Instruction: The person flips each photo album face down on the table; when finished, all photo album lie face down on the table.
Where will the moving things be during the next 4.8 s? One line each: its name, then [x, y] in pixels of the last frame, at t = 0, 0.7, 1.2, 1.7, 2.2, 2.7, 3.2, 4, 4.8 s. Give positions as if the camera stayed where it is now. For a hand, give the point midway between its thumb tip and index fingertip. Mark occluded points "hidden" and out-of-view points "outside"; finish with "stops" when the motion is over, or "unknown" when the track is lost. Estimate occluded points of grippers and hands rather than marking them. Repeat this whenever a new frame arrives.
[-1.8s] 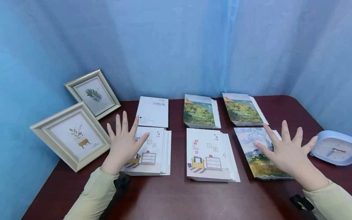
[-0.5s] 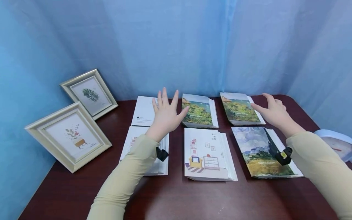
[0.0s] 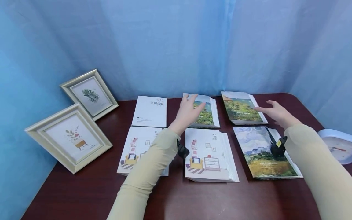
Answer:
green landscape photo album: [243, 108] [243, 108] [240, 108] [236, 107] [237, 106] [238, 107] [237, 106] [233, 104] [232, 101]
left hand: [204, 99] [219, 105] [226, 109] [227, 111] [229, 111] [229, 110] [228, 109] [226, 105] [233, 100]
right hand: [263, 103] [258, 111] [253, 112] [250, 113] [252, 111] [252, 112] [250, 112] [243, 111] [239, 97]

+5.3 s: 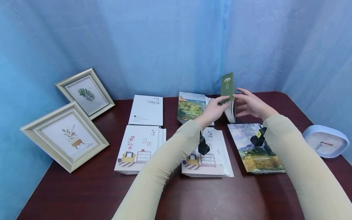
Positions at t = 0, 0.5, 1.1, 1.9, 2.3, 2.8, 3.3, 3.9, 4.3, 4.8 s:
green landscape photo album: [229, 98] [232, 99] [237, 99] [233, 101] [233, 103] [235, 105] stops
left hand: [232, 100] [232, 102] [233, 101] [240, 110] [240, 116] [237, 123] [237, 125] [237, 125] [234, 120] [231, 118]
right hand: [237, 91] [240, 92] [245, 93] [243, 99] [245, 105] [251, 107] [254, 112] [256, 112] [252, 110] [242, 110]

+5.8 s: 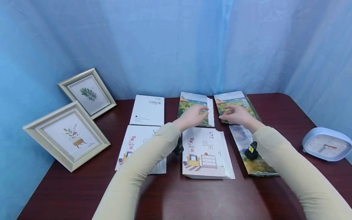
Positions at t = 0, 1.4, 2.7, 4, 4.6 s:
left hand: [211, 111] [187, 109] [188, 112] [186, 107] [185, 105]
right hand: [223, 111] [210, 112] [208, 116] [205, 115] [204, 115]

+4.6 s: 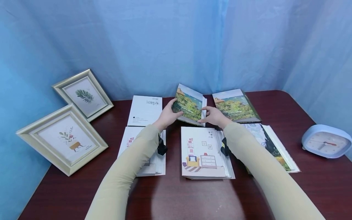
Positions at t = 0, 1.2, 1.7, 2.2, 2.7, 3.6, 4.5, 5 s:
green landscape photo album: [190, 105] [189, 103] [191, 101] [192, 101] [196, 100] [199, 102] [203, 102] [202, 102]
left hand: [183, 105] [183, 101] [187, 99] [194, 100] [198, 102] stops
right hand: [203, 115] [194, 112] [197, 100] [200, 96] [203, 93] [208, 96] stops

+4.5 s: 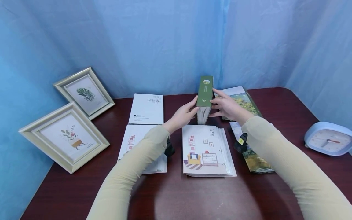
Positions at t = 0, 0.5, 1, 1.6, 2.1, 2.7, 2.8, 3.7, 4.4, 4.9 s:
green landscape photo album: [205, 100] [204, 100] [199, 101] [195, 105] [192, 106] stops
left hand: [201, 101] [200, 101] [200, 105] [199, 113] unknown
right hand: [214, 94] [212, 94] [208, 98] [208, 106] [210, 112] [210, 112] [209, 112] [211, 113] [204, 111] [199, 113]

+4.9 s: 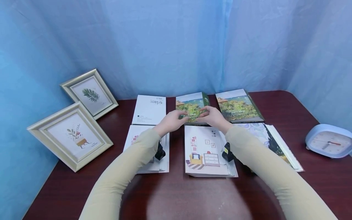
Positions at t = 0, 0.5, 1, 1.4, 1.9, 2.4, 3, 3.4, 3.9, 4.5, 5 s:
left hand: [191, 116] [182, 115] [172, 113] [163, 111] [153, 110] [146, 110] [146, 113] [147, 115] [146, 115] [144, 115] [147, 116]
right hand: [201, 114] [196, 115] [191, 114] [187, 112] [180, 114] [174, 114] [166, 114] [164, 116] [162, 118] [166, 118] [167, 117]

